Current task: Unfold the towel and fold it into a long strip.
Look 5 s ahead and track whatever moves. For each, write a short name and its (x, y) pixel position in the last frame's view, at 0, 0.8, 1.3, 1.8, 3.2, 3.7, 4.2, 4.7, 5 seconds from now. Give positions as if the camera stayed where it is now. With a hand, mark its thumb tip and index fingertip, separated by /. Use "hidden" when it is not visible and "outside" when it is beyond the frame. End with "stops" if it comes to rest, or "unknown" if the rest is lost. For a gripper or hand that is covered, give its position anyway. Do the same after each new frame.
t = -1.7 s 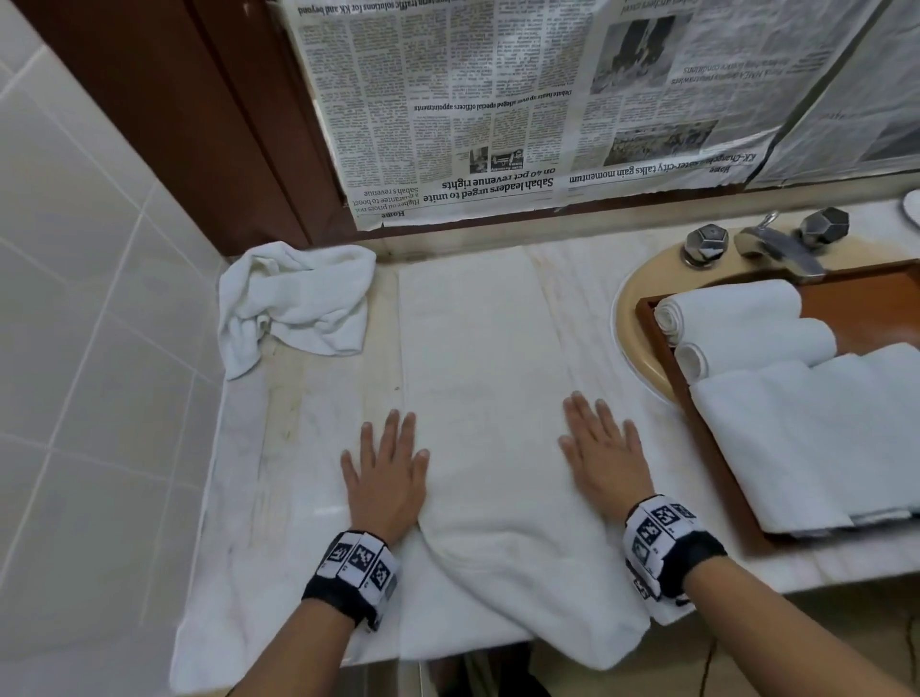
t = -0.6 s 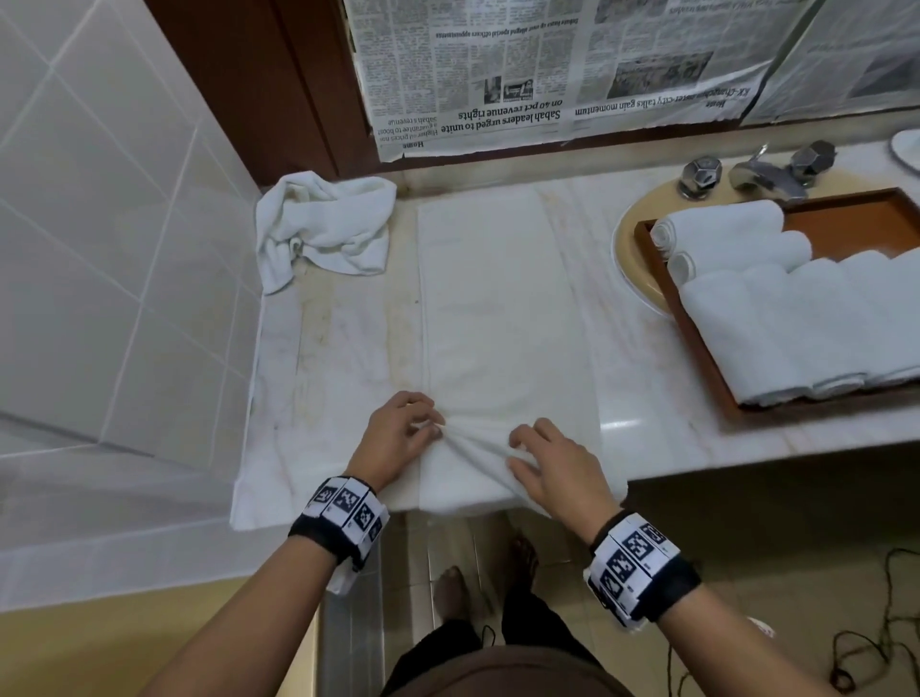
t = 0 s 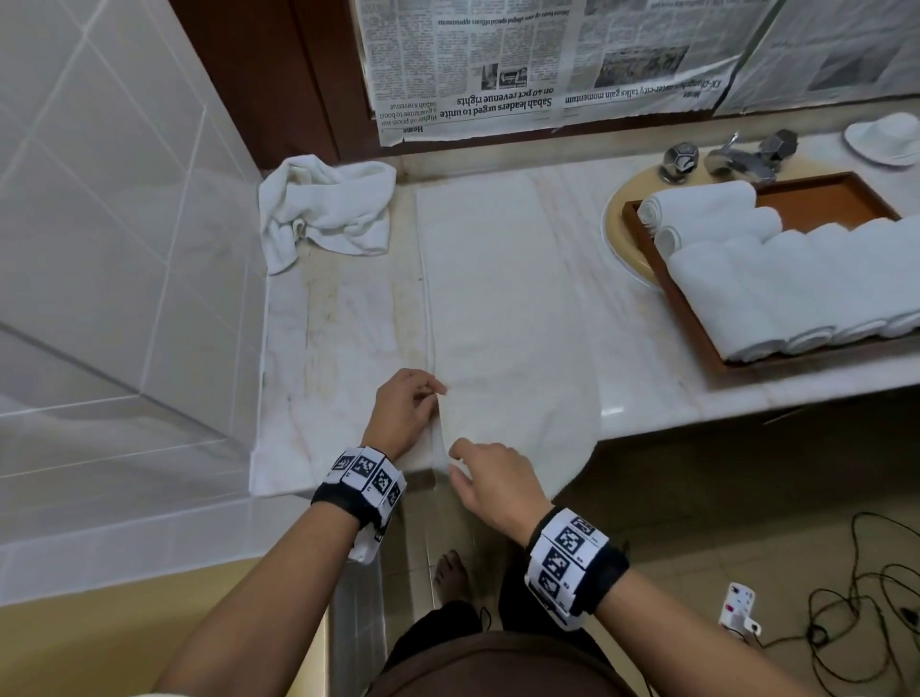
left hand: (431, 398)/(443, 394) (437, 408)/(438, 397) (433, 446)/(439, 426) (444, 416)/(441, 389) (441, 336)/(435, 341) (441, 326)/(431, 333) (432, 327)/(436, 334) (420, 327)/(419, 332) (484, 296)/(479, 278)
right hand: (449, 465)/(453, 456) (448, 479)/(453, 473) (449, 484)/(454, 480) (491, 408)/(490, 395) (525, 329)/(525, 321) (517, 325)/(518, 316) (495, 325)/(488, 314) (488, 325)/(469, 315) (493, 310)/(485, 291)

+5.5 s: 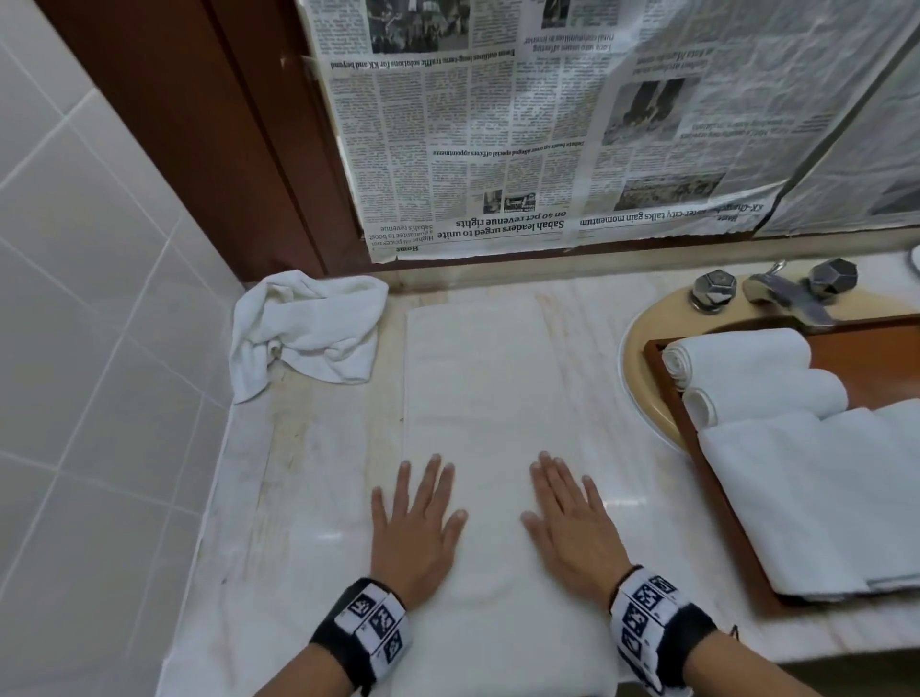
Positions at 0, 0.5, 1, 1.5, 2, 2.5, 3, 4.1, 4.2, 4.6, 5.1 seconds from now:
off-white towel: (492, 492) (493, 457) (496, 461) (499, 473) (504, 477) (505, 485) (499, 478) (507, 486) stops
left hand: (459, 510)/(450, 467) (463, 414)/(444, 381) (479, 443)/(466, 411) (435, 466)/(423, 431) (431, 538)/(421, 494) (454, 582)/(436, 534) (478, 590)/(453, 536) outside/(468, 663) outside/(467, 670) (454, 653)/(453, 651) (461, 651)/(473, 641)
right hand: (530, 509)/(538, 465) (522, 417)/(533, 381) (514, 438)/(515, 398) (550, 452)/(557, 419) (584, 508)/(587, 468) (579, 569)/(583, 514) (535, 587)/(548, 528) outside/(586, 638) outside/(591, 651) (614, 639)/(605, 625) (624, 671)/(615, 654)

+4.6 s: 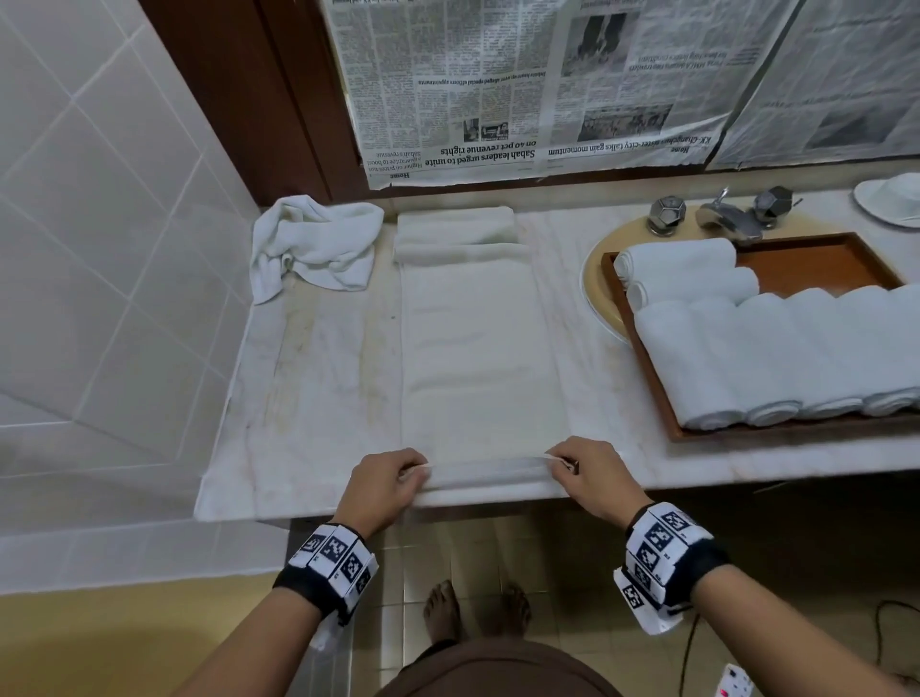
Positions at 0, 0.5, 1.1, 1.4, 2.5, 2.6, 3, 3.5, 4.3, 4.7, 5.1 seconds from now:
off-white towel: (474, 349) (475, 352) (475, 347) (475, 344) (475, 342) (474, 342) (475, 339) (477, 334) (469, 322) stops
left hand: (426, 467)/(426, 469) (431, 469)/(442, 465) (433, 461)/(435, 454) (421, 449)/(425, 444) (428, 429)/(415, 432) (427, 433)/(422, 431) (438, 445)/(431, 428) (423, 417)/(420, 401) (427, 400)/(420, 396) (426, 401)/(430, 394) (440, 415)/(433, 392)
right hand: (550, 458)/(546, 455) (559, 488)/(552, 472) (547, 447)/(547, 438) (555, 439)/(548, 435) (548, 453)/(549, 437) (548, 464)/(552, 440) (548, 426)/(545, 412) (550, 415)/(543, 407) (548, 388)/(543, 373) (534, 414)/(542, 395) (537, 394)/(536, 386)

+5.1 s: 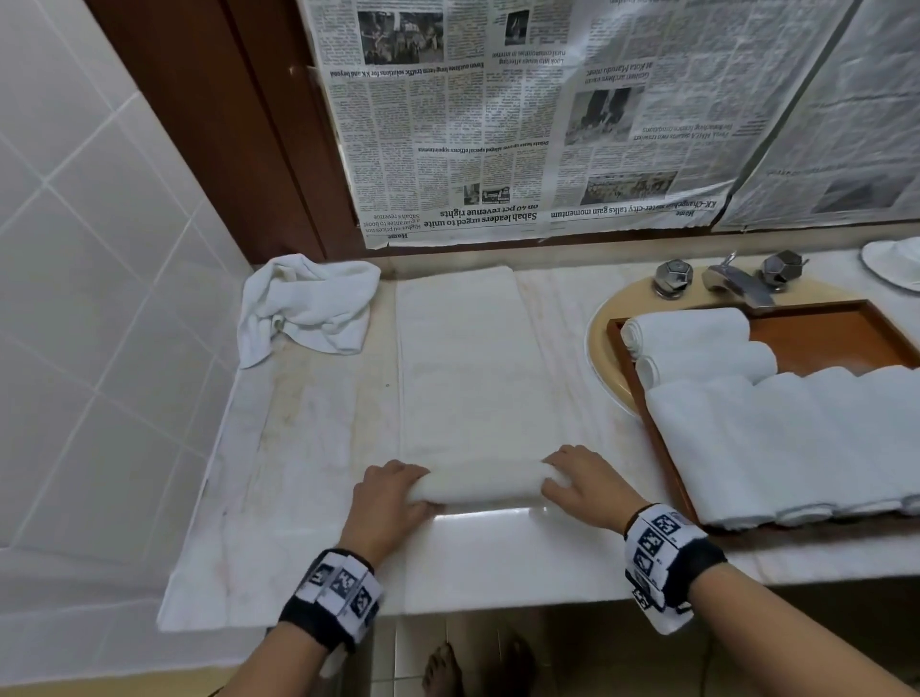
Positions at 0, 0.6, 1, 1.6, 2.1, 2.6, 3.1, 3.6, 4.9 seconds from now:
off-white towel: (471, 397) (471, 396) (476, 407) (477, 422) (478, 432) (476, 423) (479, 431) (483, 450) (478, 450)
left hand: (437, 505)/(429, 475) (421, 470)/(407, 451) (459, 497)/(442, 463) (440, 482)/(438, 463) (456, 514)/(446, 476) (445, 472)/(418, 475) (458, 520)/(441, 470) (445, 509)/(436, 472) (433, 467)/(427, 456)
right hand: (542, 482)/(541, 469) (540, 493)/(539, 459) (542, 472)/(537, 460) (536, 529)/(533, 492) (534, 497)/(528, 483) (548, 482)/(535, 469) (536, 500)/(532, 463) (546, 486)/(530, 463) (535, 491)/(534, 460)

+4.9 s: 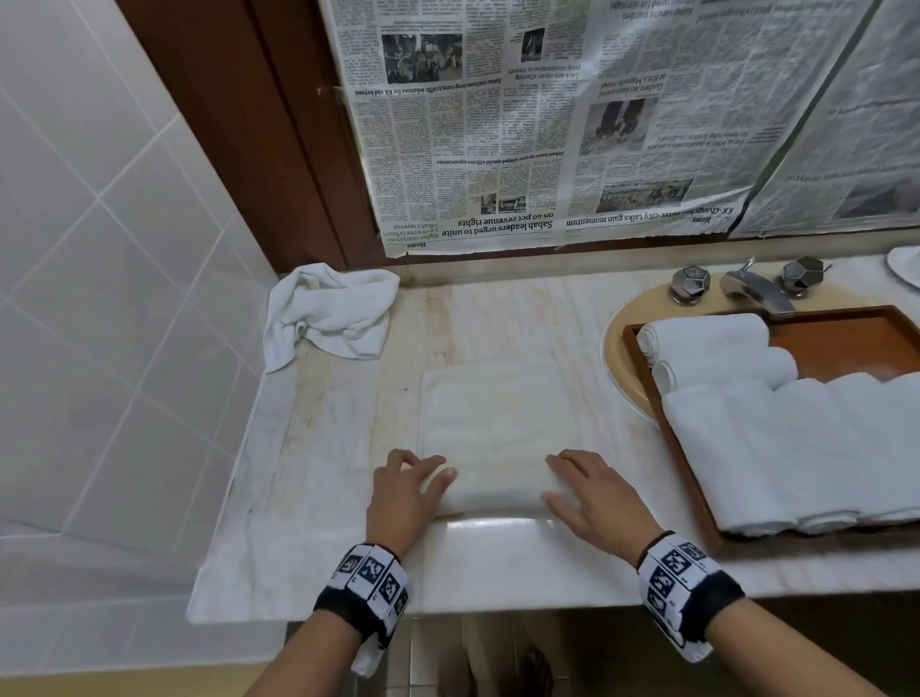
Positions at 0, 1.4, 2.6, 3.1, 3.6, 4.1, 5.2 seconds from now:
off-white towel: (494, 453) (502, 473) (499, 475) (512, 477) (515, 486) (519, 486) (513, 532)
left hand: (451, 469)/(445, 458) (462, 497)/(450, 468) (487, 501)/(460, 460) (490, 499)/(479, 455) (497, 518)/(484, 459) (507, 497)/(489, 466) (496, 556)/(470, 521)
right hand: (551, 494)/(550, 463) (552, 485)/(553, 470) (545, 506)/(545, 454) (544, 499)/(545, 460) (550, 501)/(546, 465) (558, 464)/(561, 447) (555, 501)/(565, 486)

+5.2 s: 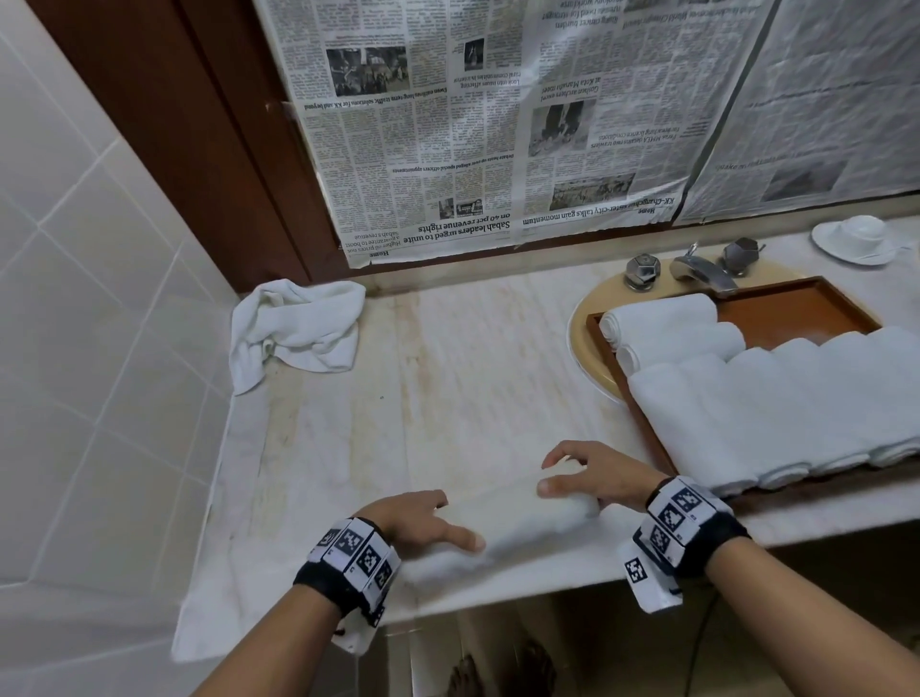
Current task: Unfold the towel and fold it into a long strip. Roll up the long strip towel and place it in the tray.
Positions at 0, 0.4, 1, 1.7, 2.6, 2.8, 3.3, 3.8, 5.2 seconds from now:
off-white towel: (500, 523) (487, 504) (479, 506) (487, 497) (541, 462) (622, 427) (835, 327) (835, 307) (808, 324)
left hand: (486, 547)/(458, 519) (466, 544)/(469, 527) (448, 529)/(440, 503) (454, 510)/(444, 475) (488, 461)/(486, 434) (567, 422)/(562, 397) (797, 321)/(762, 308) (804, 313)/(779, 300) (786, 340)/(761, 314)
right hand: (537, 487)/(545, 473) (537, 451)/(539, 433) (533, 465)/(536, 454) (537, 472)/(528, 458) (612, 459)/(601, 431) (702, 420)/(687, 396) (914, 316)/(890, 299) (890, 290)/(873, 278) (851, 328)/(834, 298)

